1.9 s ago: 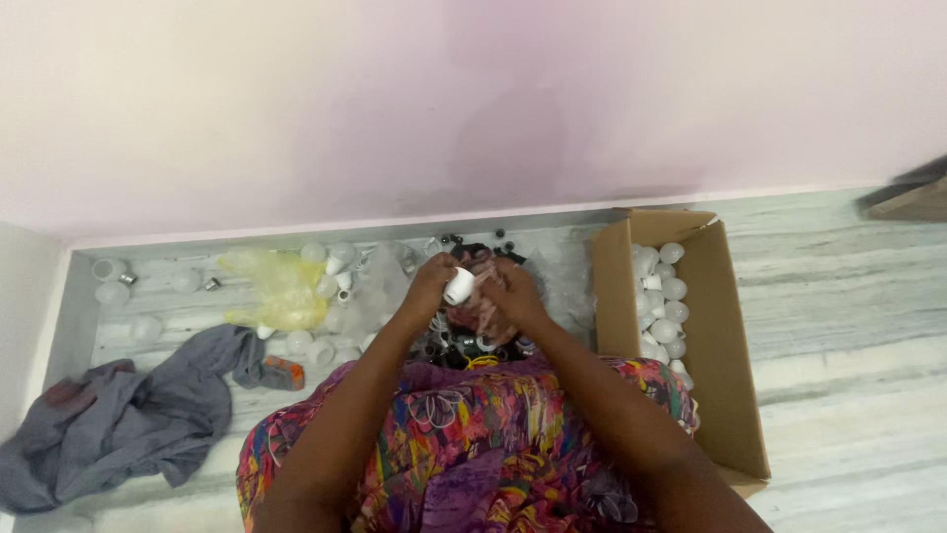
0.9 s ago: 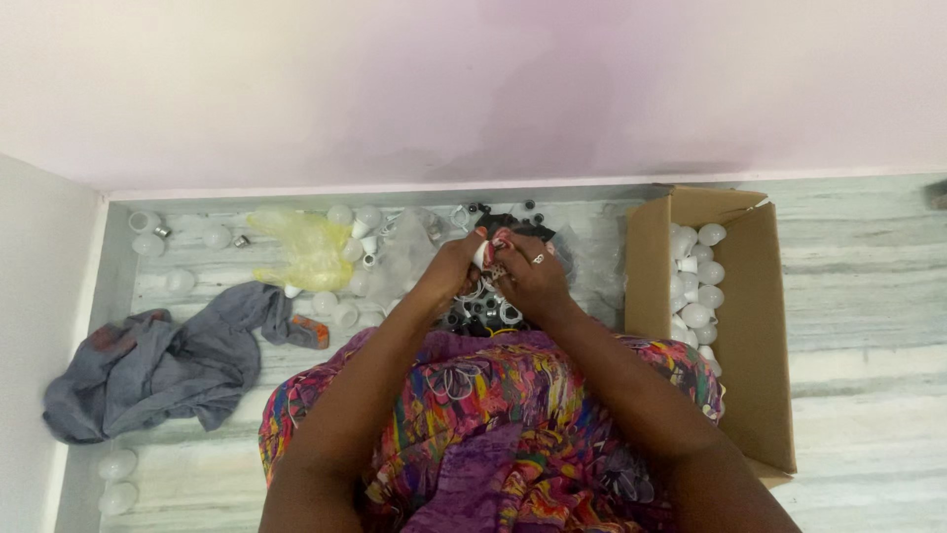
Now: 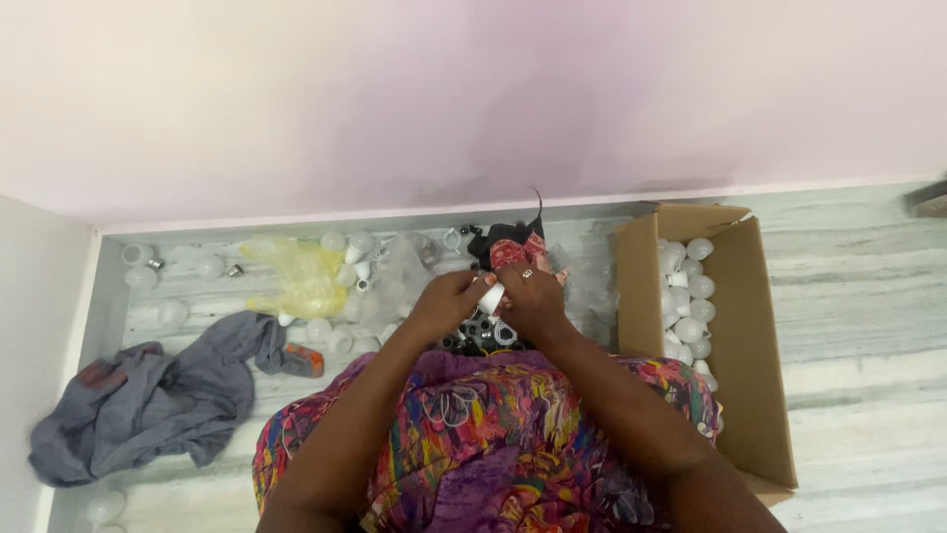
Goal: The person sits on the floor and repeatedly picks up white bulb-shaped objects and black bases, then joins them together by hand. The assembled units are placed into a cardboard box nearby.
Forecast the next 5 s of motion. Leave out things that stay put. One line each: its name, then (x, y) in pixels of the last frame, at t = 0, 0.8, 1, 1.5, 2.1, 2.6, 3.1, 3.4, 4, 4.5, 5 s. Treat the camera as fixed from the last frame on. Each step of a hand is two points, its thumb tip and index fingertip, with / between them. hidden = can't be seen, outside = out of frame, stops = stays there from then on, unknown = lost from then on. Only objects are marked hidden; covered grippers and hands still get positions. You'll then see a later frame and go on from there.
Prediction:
white plastic bulb housing: (491, 299) (495, 286) (506, 289) (495, 260) (494, 278) (488, 280) (482, 284) (485, 271) (508, 273) (481, 277) (493, 284)
pink and red patterned cloth: (518, 255) (534, 259) (501, 341) (502, 332) (505, 317) (498, 292) (509, 280) (512, 288) (512, 328) (516, 334) (519, 340)
left hand: (490, 280)/(483, 295) (495, 287)/(490, 267) (497, 300)/(502, 273) (497, 278)/(492, 246) (496, 298)/(494, 251) (490, 292)/(489, 252) (495, 286)/(494, 263) (480, 277)/(479, 266) (500, 285)/(506, 271) (478, 291)/(487, 285) (489, 291)/(490, 284)
right hand: (495, 292)/(499, 275) (491, 290)/(504, 272) (491, 291)/(483, 288) (496, 282)/(494, 278) (514, 264)/(502, 275) (511, 266)/(504, 253) (521, 253)/(521, 241) (514, 252)/(520, 237) (517, 252)/(504, 261) (481, 289)/(486, 259) (494, 309)/(511, 299)

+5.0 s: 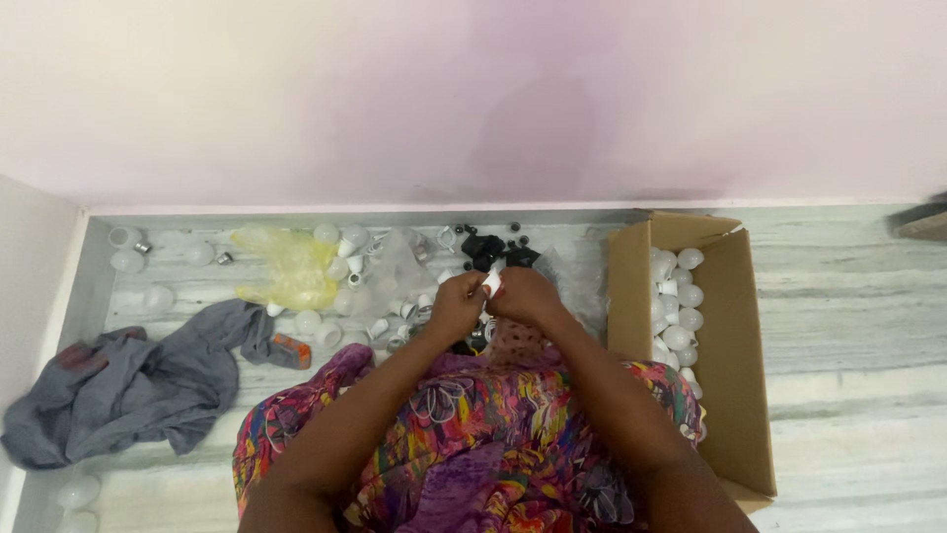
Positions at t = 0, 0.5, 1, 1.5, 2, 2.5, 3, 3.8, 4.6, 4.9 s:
white plastic bulb housing: (491, 281) (475, 280) (477, 268) (493, 287) (473, 306) (494, 289) (453, 268) (466, 278) (464, 288) (456, 273)
pink and red patterned cloth: (515, 338) (496, 315) (507, 293) (509, 285) (539, 302) (497, 335) (495, 282) (473, 314) (469, 312) (474, 331)
left hand: (487, 288)/(488, 281) (469, 270)/(476, 267) (463, 255)/(478, 257) (487, 263)/(482, 278) (467, 298)/(462, 297) (489, 268)/(481, 276) (446, 246)/(449, 254) (463, 254)/(456, 264) (465, 271)/(468, 279) (451, 255)/(461, 262)
right hand: (491, 306)/(508, 297) (490, 277)/(494, 270) (539, 248)/(517, 240) (498, 284)/(504, 259) (474, 313)/(484, 293) (485, 287)/(487, 285) (517, 247)/(487, 265) (473, 301)/(467, 290) (473, 319)/(470, 292) (485, 310)/(474, 297)

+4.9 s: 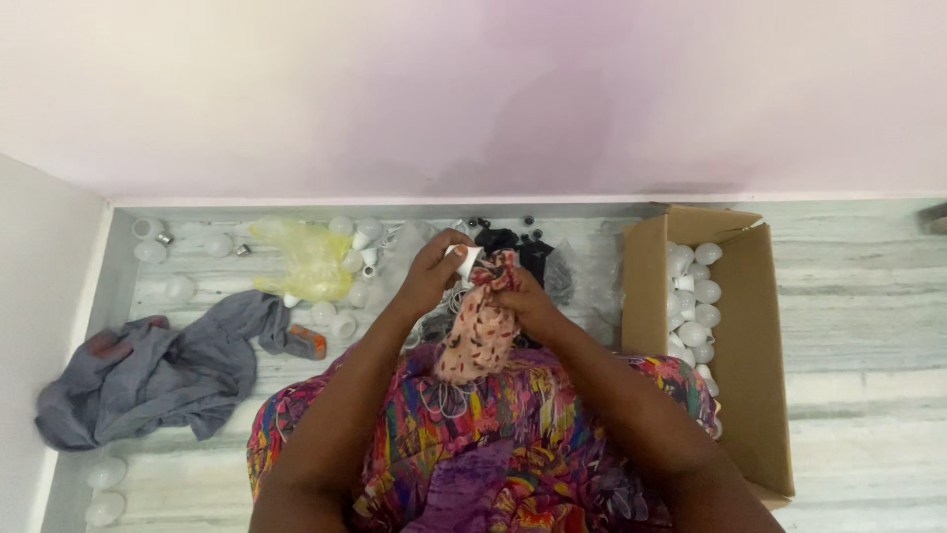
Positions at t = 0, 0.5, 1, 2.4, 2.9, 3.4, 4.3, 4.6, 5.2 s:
white plastic bulb housing: (465, 262) (468, 269) (464, 247) (500, 257) (509, 265) (518, 273) hidden hidden hidden
pink and red patterned cloth: (481, 321) (462, 333) (472, 315) (500, 299) (510, 231) (524, 329) hidden hidden hidden
left hand: (460, 244)/(469, 252) (473, 254)/(468, 263) (468, 258)/(460, 231) (499, 267)/(495, 266) (486, 270)/(492, 274) (503, 288)/(518, 268) (642, 262)/(643, 243) (462, 270)/(460, 251) (465, 293)/(462, 283)
right hand: (492, 300)/(482, 287) (471, 322)/(469, 285) (499, 283)/(494, 270) (510, 239)/(499, 253) (487, 278)/(488, 245) (510, 302)/(501, 291) (473, 339)/(481, 319) (486, 355)/(495, 340) (491, 348)/(503, 331)

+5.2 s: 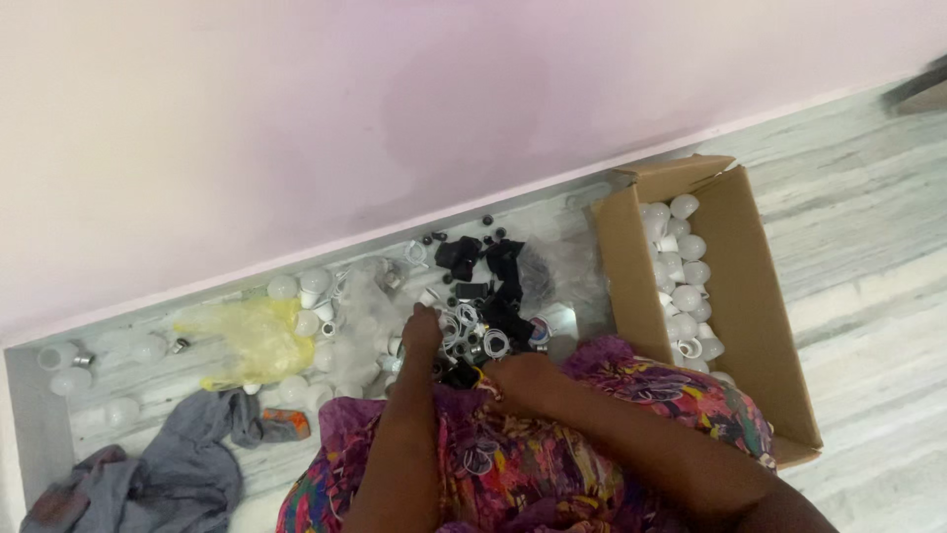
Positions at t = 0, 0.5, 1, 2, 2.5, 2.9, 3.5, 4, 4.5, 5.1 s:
white plastic bulb housing: (429, 299) (462, 292) (461, 328) (484, 321) (491, 310) (498, 298) (449, 287) (502, 290) (496, 300) (489, 313)
pink and red patterned cloth: hidden (505, 334) (538, 356) (480, 318) (509, 389) (530, 359) (484, 310) (509, 336) (525, 294) (505, 366)
left hand: (441, 327)/(434, 317) (457, 294)/(449, 292) (454, 343)/(456, 342) (474, 332)/(486, 321) (498, 327)/(499, 302) (504, 370)/(500, 309) (402, 309)/(447, 288) (489, 331)/(506, 299) (444, 287)/(491, 286) (441, 385)/(493, 327)
right hand: (492, 408)/(499, 382) (499, 303)/(503, 286) (539, 325)/(545, 312) (491, 318)/(490, 305) (487, 317)/(497, 293) (513, 256)/(493, 279) (497, 305)/(483, 261) (508, 246)/(498, 251) (487, 332)/(490, 320) (504, 285)/(490, 290)

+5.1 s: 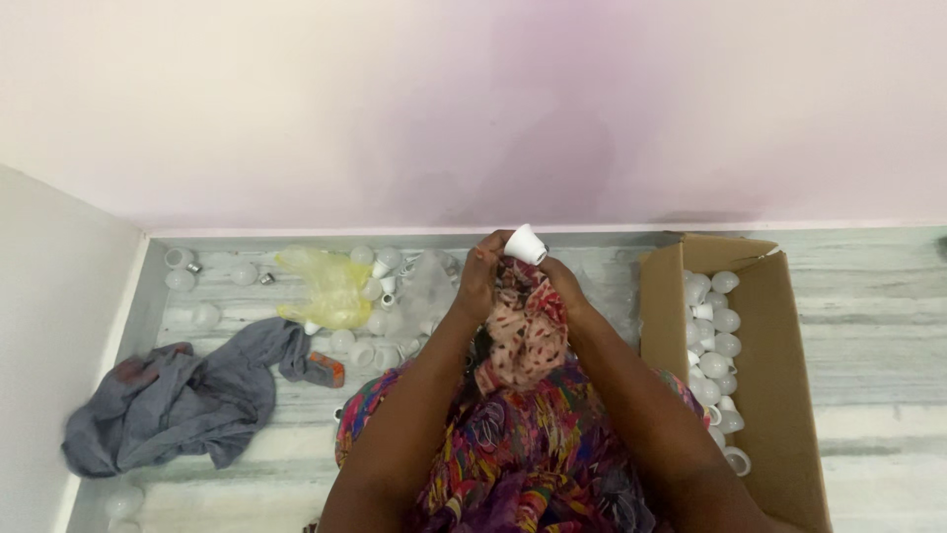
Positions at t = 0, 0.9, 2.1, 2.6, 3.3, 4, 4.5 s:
white plastic bulb housing: (524, 246) (528, 249) hidden (499, 257) (494, 261) (492, 272) (477, 284)
pink and red patterned cloth: (522, 323) (523, 316) (507, 252) (503, 312) (506, 307) (478, 333) (529, 248)
left hand: (477, 249)/(525, 241) (520, 250)/(527, 243) (477, 268)/(485, 260) (486, 256)/(489, 243) (488, 250)/(500, 252) (486, 249)/(492, 262) (478, 255)/(472, 278)
right hand: (541, 253)/(529, 259) (551, 257)/(536, 260) (498, 275)/(495, 251) (517, 274)/(510, 265) (509, 279)/(506, 267) (485, 316)/(490, 264) (500, 299)/(483, 281)

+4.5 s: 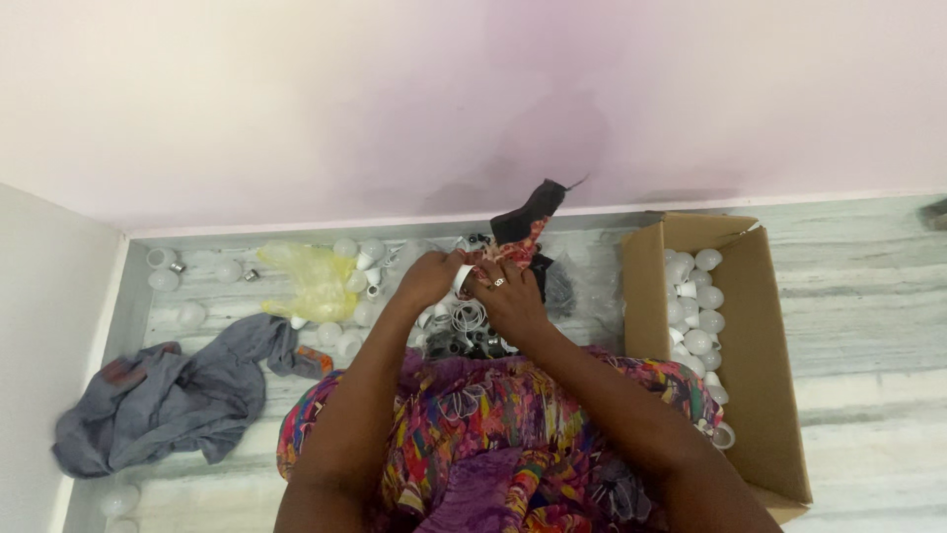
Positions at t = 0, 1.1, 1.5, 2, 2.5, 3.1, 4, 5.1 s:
white plastic bulb housing: (462, 278) (487, 271) (461, 259) (475, 276) (462, 241) (475, 259) (472, 233) (475, 244)
pink and red patterned cloth: (513, 240) (486, 304) (483, 299) (508, 271) (502, 275) (522, 240) (503, 227) (512, 249)
left hand: (462, 249)/(457, 273) (476, 250)/(479, 254) (443, 231)/(462, 245) (476, 256)/(473, 261) (470, 258)/(458, 228) (486, 271)/(482, 239) (459, 228)/(472, 214) (456, 226)/(474, 236)
right hand: (486, 294)/(468, 276) (493, 269)/(498, 255) (500, 273)/(495, 265) (478, 314)/(476, 285) (528, 251)/(521, 239) (522, 264)/(521, 244) (510, 260)/(516, 238) (522, 257)/(527, 241)

